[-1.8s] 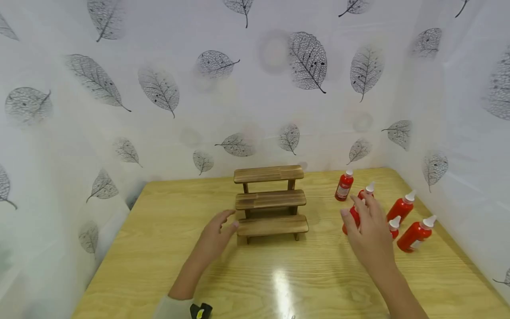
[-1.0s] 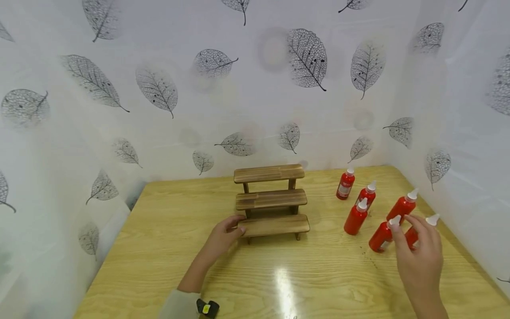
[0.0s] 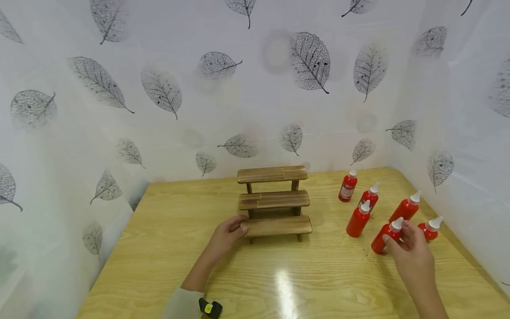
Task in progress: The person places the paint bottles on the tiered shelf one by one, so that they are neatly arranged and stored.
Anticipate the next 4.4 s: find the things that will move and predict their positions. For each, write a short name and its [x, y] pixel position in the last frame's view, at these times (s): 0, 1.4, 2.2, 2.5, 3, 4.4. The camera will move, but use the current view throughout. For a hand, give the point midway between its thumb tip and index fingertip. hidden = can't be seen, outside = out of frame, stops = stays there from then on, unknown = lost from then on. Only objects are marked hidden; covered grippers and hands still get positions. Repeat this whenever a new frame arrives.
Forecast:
red paint bottle: [386, 237] [311, 189] [266, 161] [260, 160] stops
right hand: [395, 226] [318, 174] [265, 146] [259, 143] [259, 144] [357, 185]

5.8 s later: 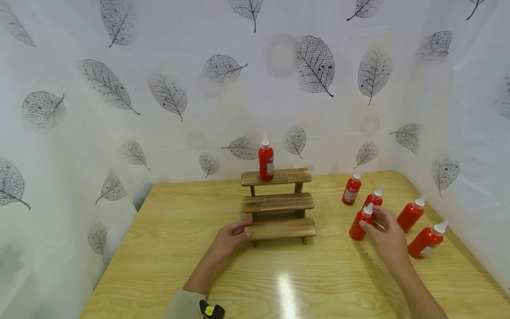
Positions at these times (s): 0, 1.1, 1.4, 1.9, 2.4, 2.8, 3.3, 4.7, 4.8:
red paint bottle: [361, 223] [338, 192] [325, 178] [302, 164] [292, 160] stops
right hand: [367, 213] [346, 178] [333, 162] [305, 148] [294, 145] [292, 145] [313, 153] [379, 197] [380, 197]

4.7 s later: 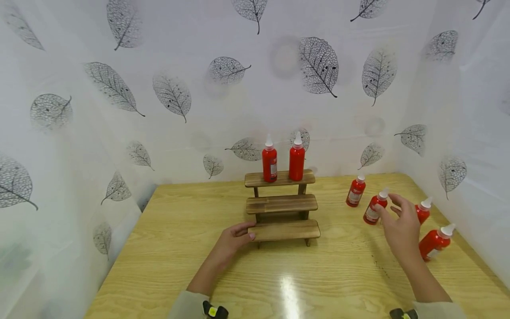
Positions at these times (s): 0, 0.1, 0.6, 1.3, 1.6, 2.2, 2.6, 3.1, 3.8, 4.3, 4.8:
red paint bottle: [375, 209] [375, 209] [376, 209] [371, 208] [361, 202] [337, 194] [310, 188] [279, 189] [271, 189] stops
right hand: [384, 198] [385, 199] [383, 198] [378, 195] [369, 190] [342, 182] [313, 178] [279, 178] [268, 181] [279, 180] [322, 175]

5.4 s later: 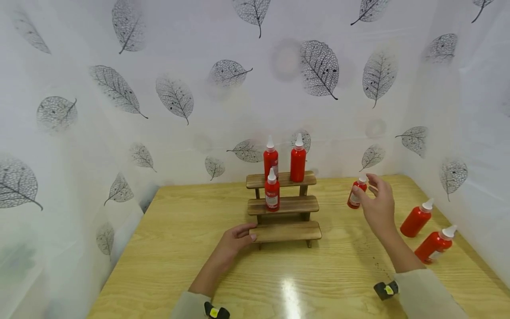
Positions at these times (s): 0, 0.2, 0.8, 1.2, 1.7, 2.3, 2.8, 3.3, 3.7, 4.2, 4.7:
red paint bottle: [357, 193] [357, 193] [357, 192] [357, 192] [352, 192] [335, 185] [315, 187] [301, 188] stops
right hand: [361, 180] [365, 182] [363, 181] [363, 181] [357, 181] [341, 174] [318, 175] [301, 178] [300, 180] [317, 187] [377, 213]

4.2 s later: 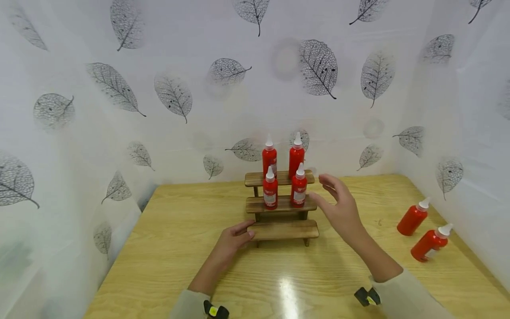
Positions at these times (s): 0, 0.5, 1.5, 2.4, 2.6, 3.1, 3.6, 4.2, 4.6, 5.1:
red paint bottle: [430, 245] [430, 245] [430, 244] [428, 244] [425, 241] [406, 227] [370, 215] [326, 214] [301, 215] [278, 218]
right hand: [315, 186] [375, 212] [444, 234] [442, 232] [439, 230] [416, 217] [377, 205] [330, 203] [303, 204] [278, 206]

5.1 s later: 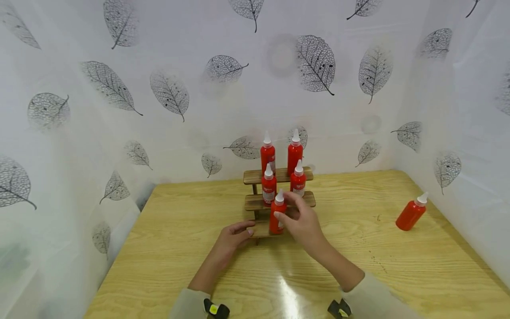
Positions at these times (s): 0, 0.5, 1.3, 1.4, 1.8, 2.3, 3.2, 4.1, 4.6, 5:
red paint bottle: [411, 214] [411, 214] [411, 214] [411, 214] [411, 214] [411, 214] [412, 214] [401, 213] [370, 209] [342, 211]
right hand: [276, 204] [266, 209] [298, 208] [311, 207] [375, 202] [422, 201] [421, 205] [409, 200] [377, 198] [344, 201]

